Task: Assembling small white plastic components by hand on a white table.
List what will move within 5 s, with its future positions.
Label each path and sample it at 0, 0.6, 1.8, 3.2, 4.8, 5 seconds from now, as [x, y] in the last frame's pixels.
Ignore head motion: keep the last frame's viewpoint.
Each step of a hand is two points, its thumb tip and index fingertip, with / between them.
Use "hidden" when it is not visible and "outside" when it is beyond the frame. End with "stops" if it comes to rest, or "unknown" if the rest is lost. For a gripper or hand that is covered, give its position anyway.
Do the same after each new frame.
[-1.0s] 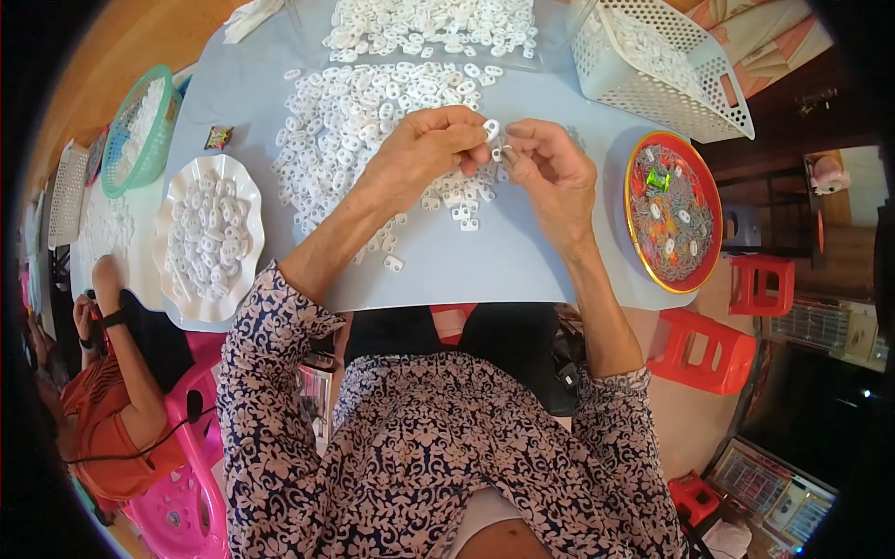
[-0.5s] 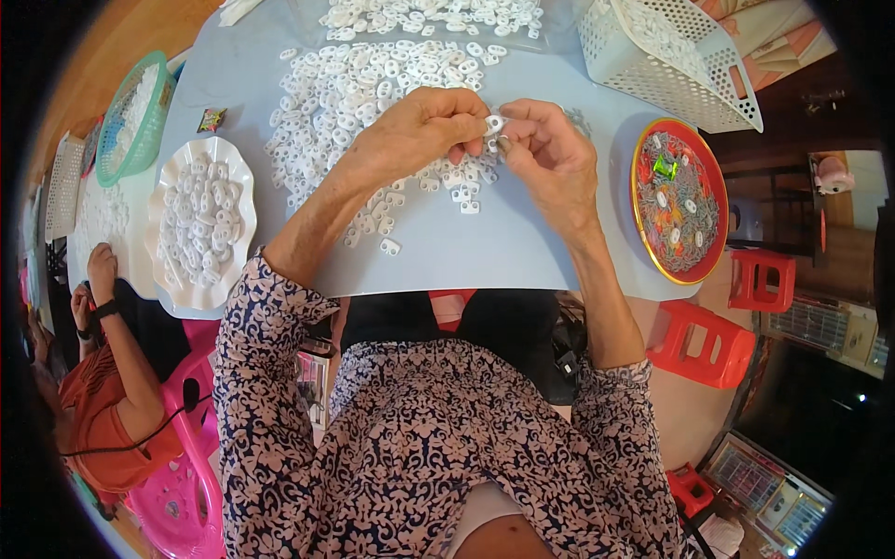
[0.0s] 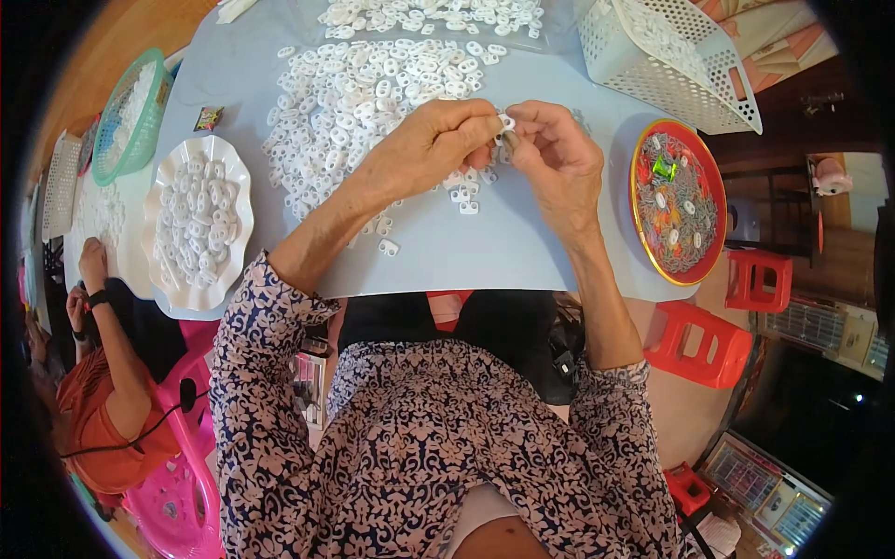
bunch of small metal pins: [506, 143] [502, 145] [501, 148] [433, 64] [476, 82] [474, 87]
left hand: [496, 122]/[487, 151] [493, 119]/[478, 148] [488, 125]/[476, 156] [366, 31]/[394, 54] [458, 90]/[470, 103] [463, 91]/[475, 101]
right hand: [510, 142]/[510, 112] [510, 141]/[510, 109] [502, 142]/[505, 129] [455, 58]/[460, 60] [482, 82]/[478, 88] [482, 86]/[479, 88]

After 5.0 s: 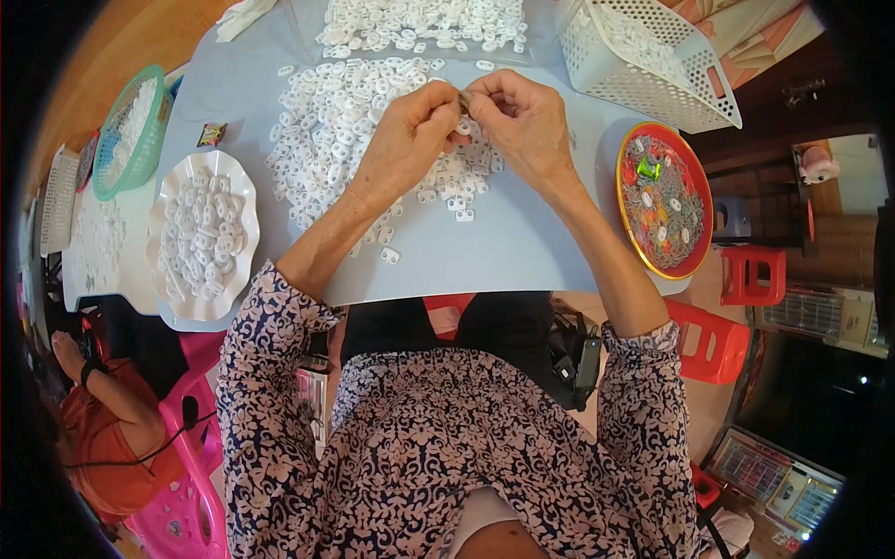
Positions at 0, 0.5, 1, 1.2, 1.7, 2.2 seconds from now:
white oval plastic piece: [457, 105] [461, 116] [478, 112] [476, 111] stops
bunch of small metal pins: [464, 102] [470, 115] [476, 128] [476, 128] [472, 131] [498, 114]
right hand: [471, 101]/[469, 103] [472, 123]/[462, 112] [486, 126]/[479, 104] [489, 128]/[481, 104] [482, 125]/[480, 105] [511, 119]/[508, 105]

